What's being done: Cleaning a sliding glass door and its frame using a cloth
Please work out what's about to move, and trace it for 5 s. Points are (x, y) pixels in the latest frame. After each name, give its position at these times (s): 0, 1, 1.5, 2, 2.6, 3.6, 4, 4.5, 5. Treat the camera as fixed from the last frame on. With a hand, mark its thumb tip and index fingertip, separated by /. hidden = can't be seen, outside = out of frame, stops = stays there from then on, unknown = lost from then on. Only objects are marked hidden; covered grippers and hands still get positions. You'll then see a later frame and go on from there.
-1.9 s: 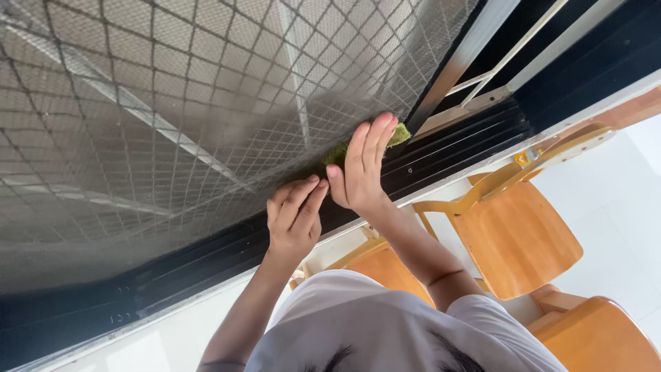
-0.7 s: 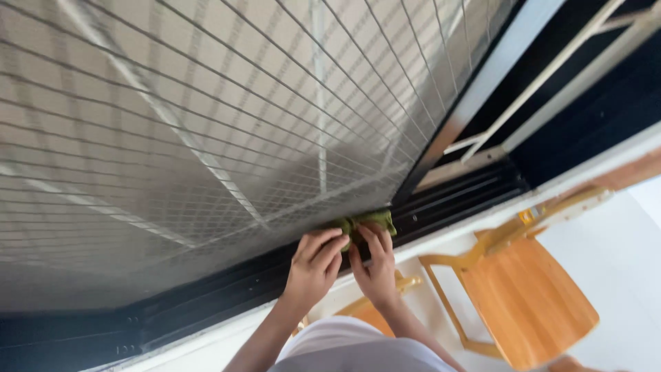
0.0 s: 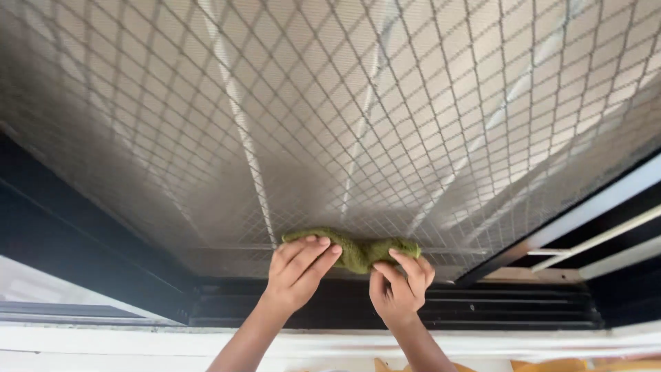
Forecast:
green cloth: (352, 251) (318, 183) (303, 236) (284, 255) (260, 248) (255, 289) (282, 296) (253, 311) (266, 306)
left hand: (337, 251)/(338, 250) (271, 195)/(294, 185) (277, 248)/(289, 241) (274, 262)/(274, 264) (222, 268)/(237, 256) (220, 302)/(236, 294) (255, 311)/(272, 301) (217, 327)/(236, 317) (238, 328)/(254, 310)
right hand: (390, 261)/(374, 268) (359, 211)/(349, 202) (324, 254)/(305, 246) (293, 266)/(273, 257) (249, 261)/(250, 261) (253, 302)/(245, 298) (301, 309)/(289, 307) (272, 317)/(251, 321) (289, 310)/(270, 305)

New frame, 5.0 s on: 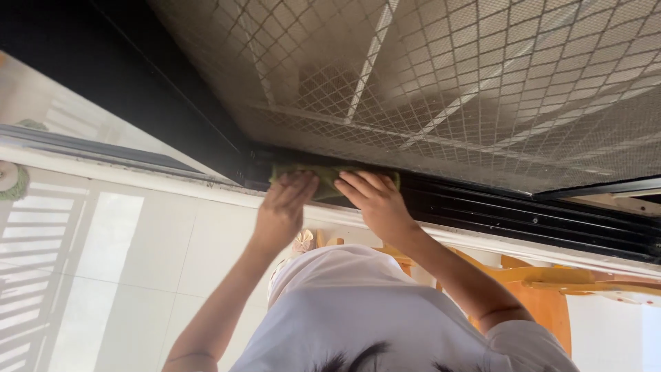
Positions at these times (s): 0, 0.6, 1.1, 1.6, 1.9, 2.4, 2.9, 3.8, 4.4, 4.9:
green cloth: (330, 180) (321, 175) (430, 194) (522, 206) (576, 213) (608, 218) (548, 213) (591, 227) (558, 213) (618, 220)
left hand: (299, 195)/(317, 182) (286, 186)/(301, 168) (413, 209)/(421, 189) (493, 219)/(507, 206) (541, 226)/(560, 214) (565, 228)/(588, 221) (505, 217)/(525, 212) (543, 237)/(566, 231) (516, 236)/(542, 216) (577, 255)/(605, 223)
right hand: (357, 188)/(337, 180) (342, 187)/(317, 173) (454, 205)/(434, 193) (553, 217)/(526, 204) (606, 223)/(579, 210) (638, 235)/(615, 215) (567, 227)/(550, 213) (610, 251)/(601, 233) (565, 226)/(575, 205) (644, 224)/outside

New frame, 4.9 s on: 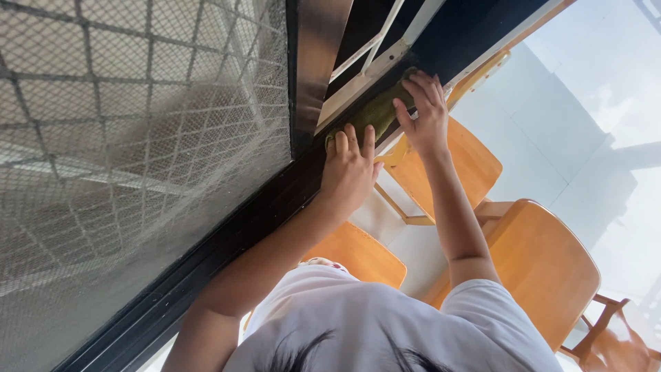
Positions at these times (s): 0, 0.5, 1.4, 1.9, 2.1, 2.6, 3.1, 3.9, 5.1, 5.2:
green cloth: (376, 112) (367, 121) (336, 165) (392, 116) (376, 131) (257, 234) (241, 253) (116, 371) (274, 220) (293, 202)
left hand: (380, 165)/(369, 126) (352, 170)/(350, 145) (305, 218)/(315, 199) (376, 165)/(381, 141) (348, 183)/(357, 164) (204, 284)/(225, 265) (274, 265)/(255, 238) outside/(101, 367) (296, 255)/(275, 225) (321, 238)/(296, 206)
right hand: (393, 97)/(403, 81) (388, 95)/(392, 85) (357, 151)/(361, 144) (424, 97)/(426, 93) (403, 116)/(406, 112) (294, 218)/(301, 211) (265, 263)/(259, 234) (162, 371)/(128, 355) (296, 234)/(281, 203) (313, 215)/(300, 183)

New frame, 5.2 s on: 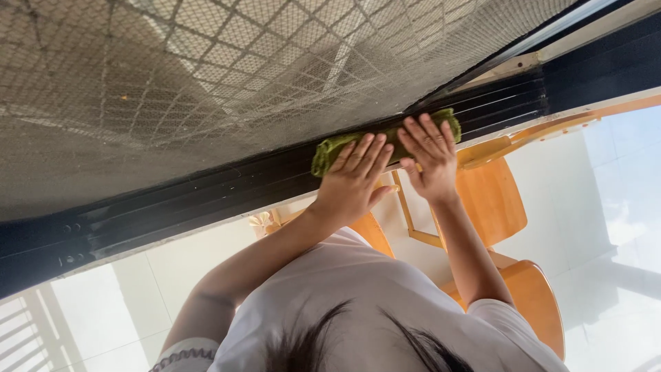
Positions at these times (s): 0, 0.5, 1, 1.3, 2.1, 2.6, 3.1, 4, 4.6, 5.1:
green cloth: (387, 143) (333, 163) (351, 158) (253, 191) (217, 205) (228, 199) (200, 240) (38, 292) (14, 297) outside
left hand: (395, 188)/(391, 146) (329, 196)/(330, 167) (346, 192)/(349, 164) (246, 213)/(245, 193) (213, 225)/(214, 217) (214, 222)/(216, 208) (190, 274)/(194, 256) (30, 305)/(37, 301) (70, 303)/(57, 295) outside
right hand: (401, 162)/(399, 129) (333, 185)/(341, 153) (360, 181)/(360, 151) (265, 216)/(262, 182) (243, 213)/(236, 198) (256, 211)/(259, 189) (243, 221)/(230, 215) (67, 280)/(66, 277) (5, 342)/outside outside

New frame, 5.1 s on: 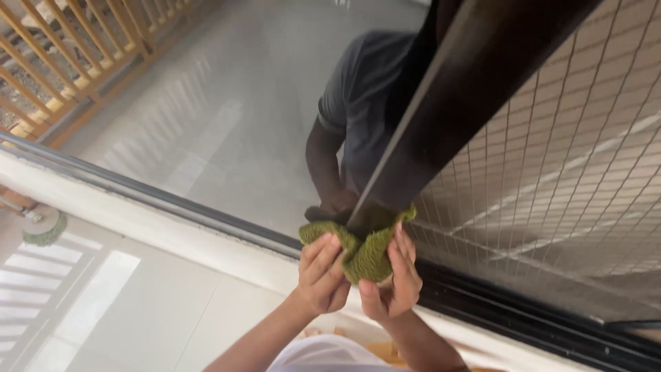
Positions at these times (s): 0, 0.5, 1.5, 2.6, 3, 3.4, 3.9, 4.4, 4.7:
green cloth: (358, 246) (353, 251) (454, 168) (263, 154) (270, 232) (203, 146) (195, 204) (163, 172) (141, 171)
left hand: (341, 277)/(347, 252) (344, 281)/(346, 254) (446, 227)/(418, 153) (228, 184)/(232, 145) (258, 241)/(252, 220) (184, 162)/(173, 127) (178, 214)/(172, 191) (157, 187)/(143, 159) (135, 189)/(127, 160)
right hand: (368, 284)/(392, 245) (363, 286)/(389, 247) (353, 270)/(387, 256) (275, 190)/(314, 165) (269, 251)/(296, 234) (212, 160)/(237, 144) (199, 225)/(215, 203) (160, 188)/(164, 162) (124, 192)/(139, 157)

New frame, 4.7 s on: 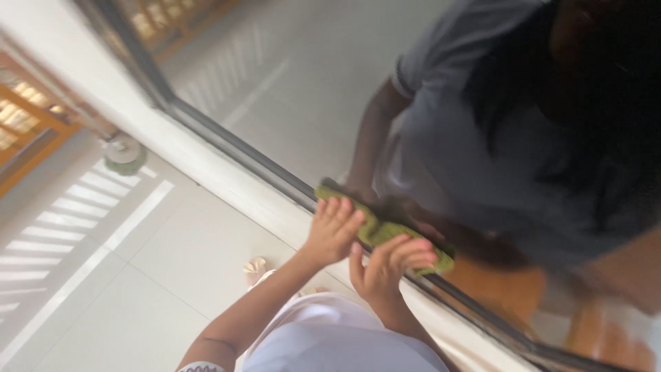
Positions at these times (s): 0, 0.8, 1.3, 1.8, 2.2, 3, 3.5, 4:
green cloth: (382, 231) (208, 103) (197, 122) (273, 166) (376, 217) (311, 169) (209, 95) (216, 104)
left hand: (359, 240)/(365, 213) (187, 110)/(182, 80) (208, 157)/(187, 133) (286, 160)/(273, 176) (382, 231)/(363, 218) (286, 189)/(274, 153) (172, 68)/(169, 56) (194, 93)/(188, 78)
right hand: (354, 245)/(404, 231) (167, 137)/(221, 101) (287, 197)/(290, 185) (569, 352)/outside (607, 365)/outside outside/(578, 371) unknown

